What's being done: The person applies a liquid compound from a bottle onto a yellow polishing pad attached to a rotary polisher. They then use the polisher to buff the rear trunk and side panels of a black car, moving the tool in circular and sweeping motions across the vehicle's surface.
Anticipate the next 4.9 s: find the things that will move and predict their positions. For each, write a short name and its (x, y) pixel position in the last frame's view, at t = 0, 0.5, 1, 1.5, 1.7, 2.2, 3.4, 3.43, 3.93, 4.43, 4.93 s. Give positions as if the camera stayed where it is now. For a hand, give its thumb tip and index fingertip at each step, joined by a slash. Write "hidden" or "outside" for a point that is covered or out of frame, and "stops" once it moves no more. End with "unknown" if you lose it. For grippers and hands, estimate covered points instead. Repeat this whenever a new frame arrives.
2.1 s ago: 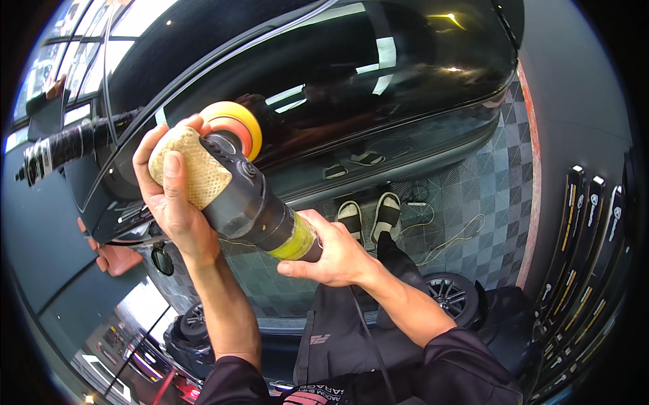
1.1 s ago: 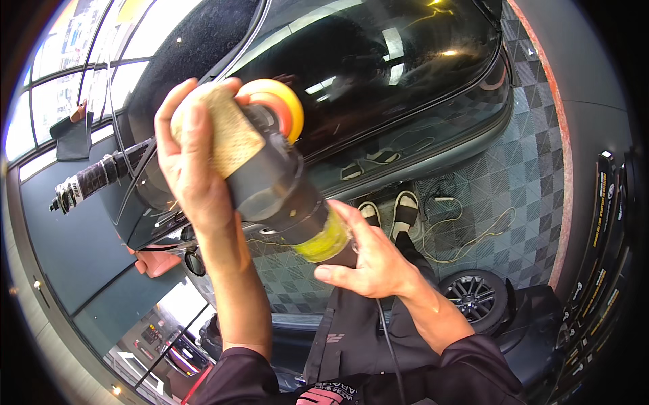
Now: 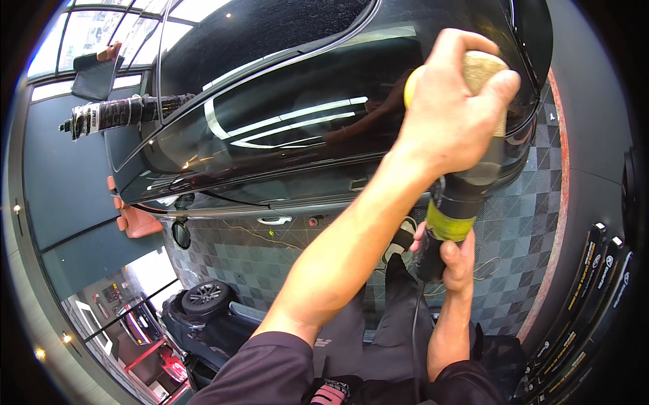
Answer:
rotary polisher with yellow pad: (469, 170) (259, 180) (391, 153) (473, 155) (385, 159) (223, 183) (214, 162) (206, 162) (229, 144) (376, 118) (248, 138)
left hand: (508, 79)/(481, 51) (201, 127)/(208, 105) (390, 64)/(369, 43) (500, 66)/(471, 43) (379, 63)/(359, 47) (172, 129)/(178, 114) (174, 95)/(181, 82) (164, 101)/(172, 87) (183, 73)/(192, 63) (357, 1)/(344, 0) (212, 56)/(217, 48)
right hand: (441, 247)/(432, 209) (291, 261)/(309, 208) (389, 248)/(395, 200) (460, 235)/(443, 208) (382, 243)/(386, 205) (251, 241)/(271, 195) (229, 233)/(252, 175) (219, 234)/(242, 172) (245, 224)/(274, 154) (391, 230)/(401, 174) (259, 224)/(295, 154)

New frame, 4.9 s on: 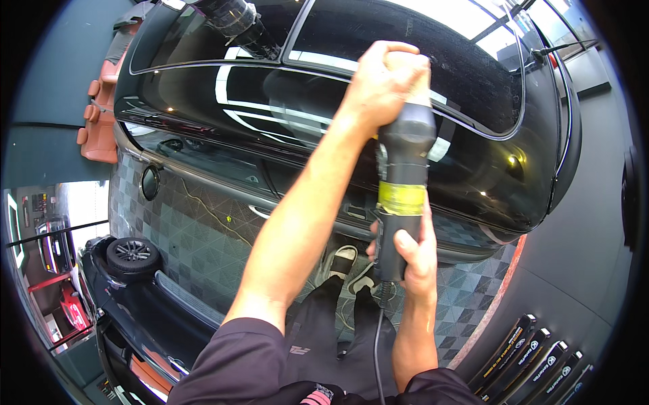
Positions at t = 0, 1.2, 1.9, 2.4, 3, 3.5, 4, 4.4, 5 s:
rotary polisher with yellow pad: (406, 152) (307, 180) (466, 189) (342, 200) (440, 212) (341, 193) (382, 190) (397, 187) (295, 177)
left hand: (426, 66)/(411, 53) (276, 111)/(271, 94) (491, 209)/(498, 182) (361, 213)/(343, 200) (450, 248)/(449, 240) (359, 220)/(338, 209) (392, 217)/(379, 202) (401, 216)/(398, 198) (307, 187)/(276, 164)
right hand: (395, 235)/(412, 183) (314, 266)/(339, 197) (419, 276)/(435, 241) (371, 264)/(372, 214) (419, 262)/(427, 231) (362, 258)/(372, 218) (377, 263)/(390, 224) (376, 271)/(388, 236) (319, 255)/(332, 210)

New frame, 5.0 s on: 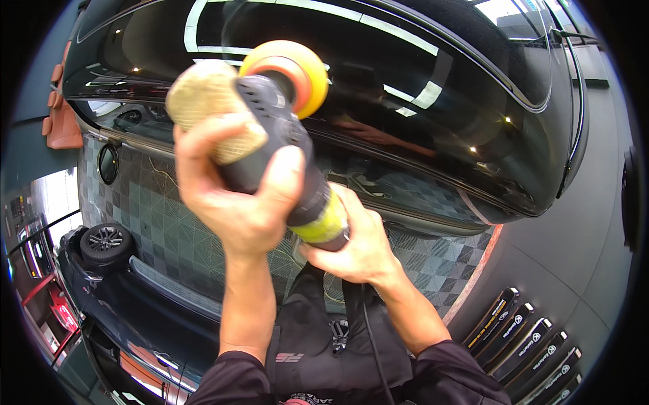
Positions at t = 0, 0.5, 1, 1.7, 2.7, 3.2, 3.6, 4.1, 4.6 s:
rotary polisher with yellow pad: (269, 142) (448, 172) (223, 137) (355, 140) (477, 165) (325, 112) (270, 105) (248, 113) (219, 74)
left hand: (289, 157)/(236, 119) (478, 204)/(496, 171) (218, 111)/(177, 73) (393, 155)/(386, 81) (519, 187)/(536, 143) (362, 126)/(356, 53) (307, 108)/(288, 35) (280, 124)/(262, 55) (228, 20)/outside
right hand: (306, 248)/(321, 185) (395, 282)/(404, 231) (258, 244)/(281, 168) (344, 265)/(359, 199) (423, 279)/(432, 223) (300, 258)/(343, 171) (271, 244)/(305, 155) (261, 251)/(290, 160) (222, 248)/(260, 114)

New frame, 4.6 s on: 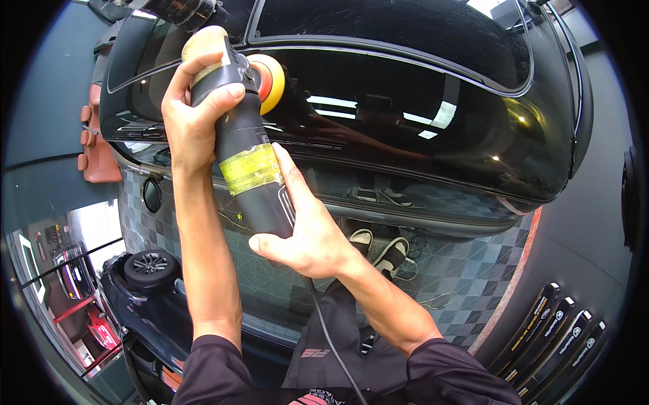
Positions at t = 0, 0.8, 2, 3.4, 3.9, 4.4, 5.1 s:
rotary polisher with yellow pad: (241, 127) (258, 119) (498, 160) (511, 197) (394, 183) (472, 192) (393, 174)
left hand: (239, 90)/(224, 57) (258, 82)/(242, 47) (519, 136)/(525, 97) (527, 222)/(550, 199) (425, 216)/(422, 186) (490, 223)/(516, 205) (432, 219)/(444, 189)
right hand: (255, 244)/(278, 148) (263, 231)/(296, 141) (483, 254)/(487, 185) (452, 273)/(459, 244) (386, 261)/(402, 208) (416, 265)/(422, 230) (374, 261)/(398, 210)

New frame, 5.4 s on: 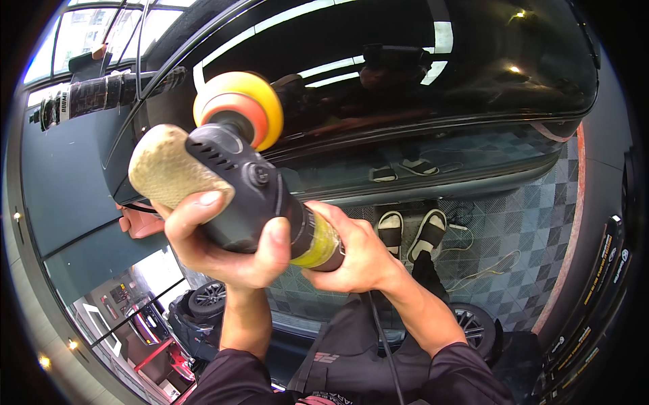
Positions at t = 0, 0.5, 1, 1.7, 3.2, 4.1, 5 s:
rotary polisher with yellow pad: (238, 187) (248, 192) (216, 207) (369, 168) (350, 139) (528, 125) (529, 110)
left hand: (279, 222)/(212, 195) (316, 234)/(232, 208) (254, 240)/(180, 222) (440, 222)/(449, 234) (441, 190)/(410, 126) (562, 170)/(590, 107) (568, 128)/(581, 58)
right hand: (310, 271)/(304, 204) (316, 271)/(313, 204) (288, 268)/(280, 209) (383, 254)/(402, 195) (379, 297)/(391, 206) (449, 292)/(460, 218) (477, 295)/(487, 178)

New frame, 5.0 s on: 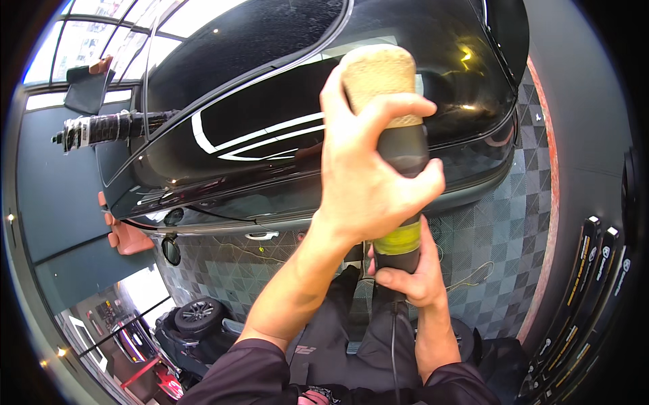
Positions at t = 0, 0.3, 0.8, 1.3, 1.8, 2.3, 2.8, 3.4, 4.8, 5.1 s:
rotary polisher with yellow pad: (396, 152) (325, 143) (350, 133) (422, 155) (295, 201) (385, 185) (327, 191) (333, 194) (263, 197) (241, 200)
left hand: (423, 159)/(425, 107) (353, 143)/(335, 85) (375, 90)/(351, 38) (446, 187)/(461, 155) (322, 231)/(289, 224) (397, 226)/(358, 229) (340, 224)/(241, 226) (330, 245)/(262, 208) (265, 229)/(205, 236) (243, 219)/(191, 241)
right hand: (371, 278)/(390, 199) (325, 266)/(353, 183) (348, 233)/(368, 155) (381, 254)/(389, 219) (338, 257)/(335, 211) (408, 229)/(408, 196) (392, 222)/(378, 181) (403, 211)/(378, 179) (329, 213)/(301, 180) (309, 212)/(274, 182)

